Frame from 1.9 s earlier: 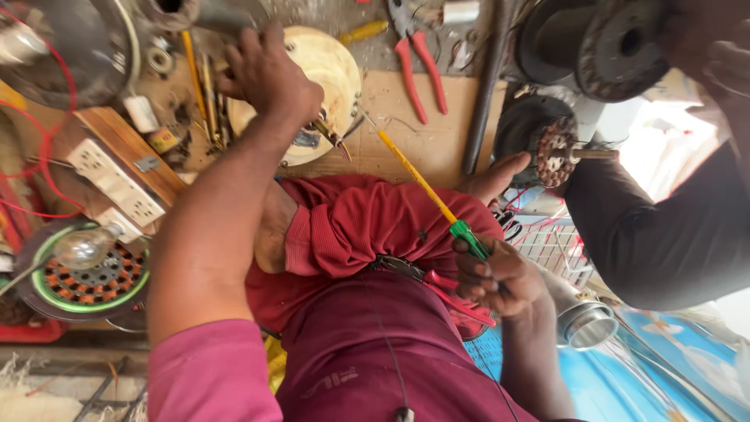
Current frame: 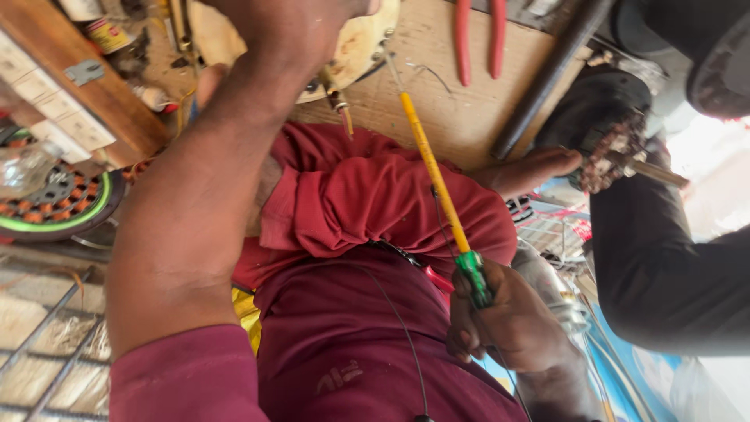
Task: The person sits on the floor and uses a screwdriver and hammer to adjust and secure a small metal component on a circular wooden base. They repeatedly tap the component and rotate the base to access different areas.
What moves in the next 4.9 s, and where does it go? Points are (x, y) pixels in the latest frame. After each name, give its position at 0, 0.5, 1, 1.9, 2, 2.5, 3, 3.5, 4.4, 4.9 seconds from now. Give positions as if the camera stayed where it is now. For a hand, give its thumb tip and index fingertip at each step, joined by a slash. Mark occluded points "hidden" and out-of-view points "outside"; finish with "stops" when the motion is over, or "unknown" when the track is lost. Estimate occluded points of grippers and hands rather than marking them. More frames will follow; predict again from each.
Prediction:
cream circular base with central shaft: hidden (296, 21) (308, 80) (339, 63) (314, 80) (306, 59) (307, 53) (314, 64) (316, 37) (305, 32)
yellow screwdriver with green handle: (443, 193) (439, 210) (525, 230) (509, 224) (486, 226) (449, 217) (444, 206) (448, 213) (454, 201) (456, 204)
right hand: (455, 321)/(462, 289) (468, 315)/(457, 279) (493, 322)/(501, 304) (491, 313)/(508, 290) (491, 310)/(515, 282) (472, 298)/(486, 267) (481, 283)/(478, 255) (494, 283)/(480, 260) (485, 302)/(483, 283) (521, 338)/(510, 313)

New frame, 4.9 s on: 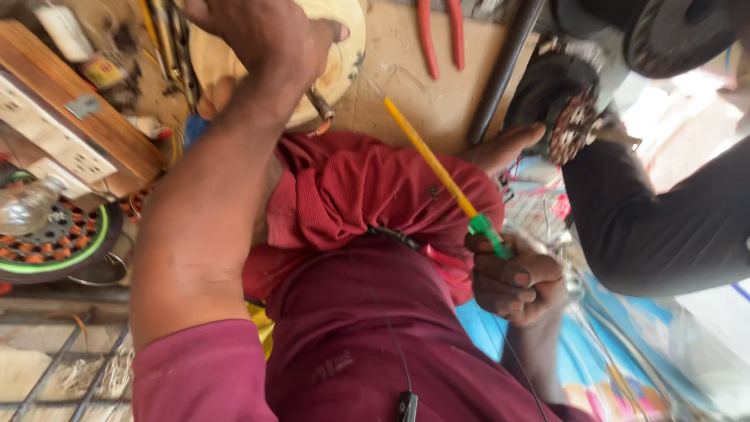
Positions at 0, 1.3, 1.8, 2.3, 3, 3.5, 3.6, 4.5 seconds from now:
cream circular base with central shaft: (284, 56) (283, 55) (287, 73) (280, 58) (285, 57) stops
yellow screwdriver with green handle: (443, 176) (438, 194) (425, 188) (423, 198) (439, 194) (439, 191) stops
left hand: (346, 43)/outside (338, 51)/outside (329, 13)/outside (344, 35)/outside stops
right hand: (528, 280)/(512, 261) (482, 264)/(498, 239) (456, 281)/(463, 273) (479, 288)/(465, 282) (472, 262)/(480, 232) stops

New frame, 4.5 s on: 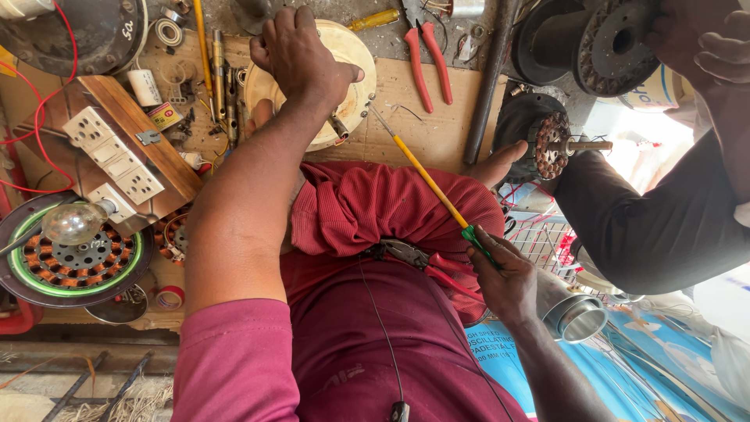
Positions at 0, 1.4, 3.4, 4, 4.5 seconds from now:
cream circular base with central shaft: (311, 86) (312, 87) (304, 103) (299, 84) (304, 89)
yellow screwdriver with green handle: (434, 188) (436, 181) (425, 194) (418, 188) (415, 190)
left hand: (356, 70)/(304, 9) (358, 73)/(308, 14) (348, 73)/(308, 26) (350, 61)/(300, 4) (350, 61)/(303, 12)
right hand: (471, 250)/(477, 224) (476, 250)/(481, 219) (470, 264)/(440, 241) (454, 260)/(456, 221) (444, 266)/(451, 229)

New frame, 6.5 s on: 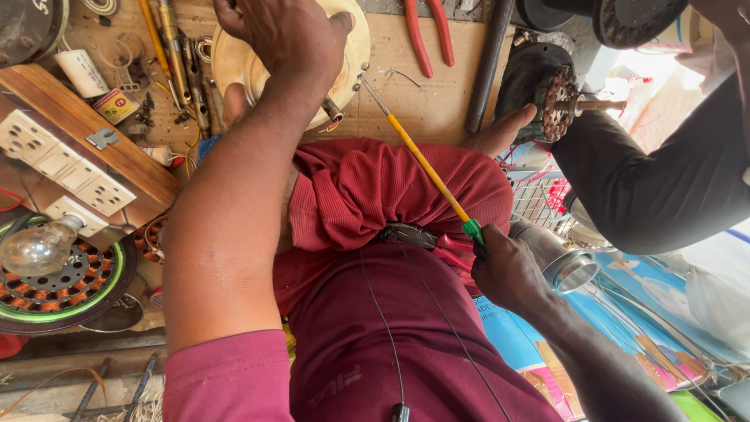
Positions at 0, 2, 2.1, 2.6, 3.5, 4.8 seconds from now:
cream circular base with central shaft: hidden hidden (280, 67) (305, 106) (292, 64) (319, 7)
yellow screwdriver with green handle: (431, 173) (430, 163) (435, 176) (493, 150) outside (412, 23)
right hand: (481, 254)/(485, 247) (480, 276)/(470, 246) (483, 274)/(469, 248) (523, 206)/(523, 194) (381, 44)/(397, 19) outside

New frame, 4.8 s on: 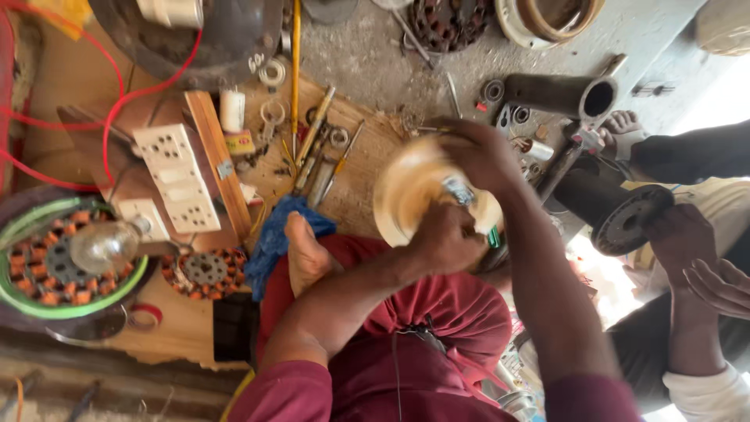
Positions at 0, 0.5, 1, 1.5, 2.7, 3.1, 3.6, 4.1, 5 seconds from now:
cream circular base with central shaft: (434, 193) (391, 150) (372, 181) (367, 151) (423, 134) (425, 139) (421, 132) stops
yellow screwdriver with green handle: (487, 225) (487, 225) (468, 163) (505, 174) (569, 155) stops
hammer with dark handle and reddish head: (555, 176) (555, 176) (555, 176) (555, 176) (534, 200) (538, 208) (606, 221) (497, 210) (494, 199)
left hand: (479, 235)/(470, 235) (440, 179)/(428, 187) (400, 194)/(380, 207) (390, 178)/(363, 196) (441, 183)/(416, 106) (426, 183)/(406, 113) (421, 181)/(388, 101) (422, 191)/(416, 106) (419, 190)/(416, 103)
right hand: (441, 151)/(430, 132) (478, 253)/(478, 244) (456, 190)/(462, 181) (475, 129)/(481, 116) (520, 200)/(539, 187) (528, 201)/(541, 189) (594, 221)/(592, 210) (468, 192)/(472, 158) (456, 173)/(466, 139)

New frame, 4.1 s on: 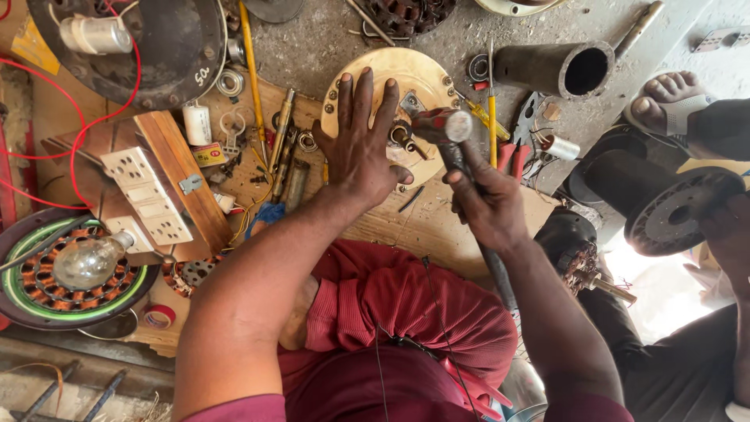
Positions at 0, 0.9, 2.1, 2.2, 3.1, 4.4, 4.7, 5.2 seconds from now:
cream circular base with central shaft: (389, 120) (391, 118) (398, 128) (400, 120) (398, 120) (398, 127) (403, 128) (394, 128)
hammer with dark handle and reddish head: (478, 205) (466, 194) (495, 199) (484, 189) (501, 217) (540, 250) (582, 226) (555, 202)
left hand: (408, 179)/(390, 84) (403, 179)/(390, 80) (410, 184)/(394, 105) (410, 184)/(396, 104) (393, 180)/(388, 87) (409, 185)/(389, 96) (402, 187)/(391, 103) (448, 124)/(431, 151)
right hand: (451, 182)/(459, 142) (433, 161)/(443, 121) (477, 178)/(483, 142) (466, 177)/(456, 172) (474, 175)/(487, 136) (522, 217)/(544, 174) (578, 197)/(610, 158) (507, 208)/(519, 196)

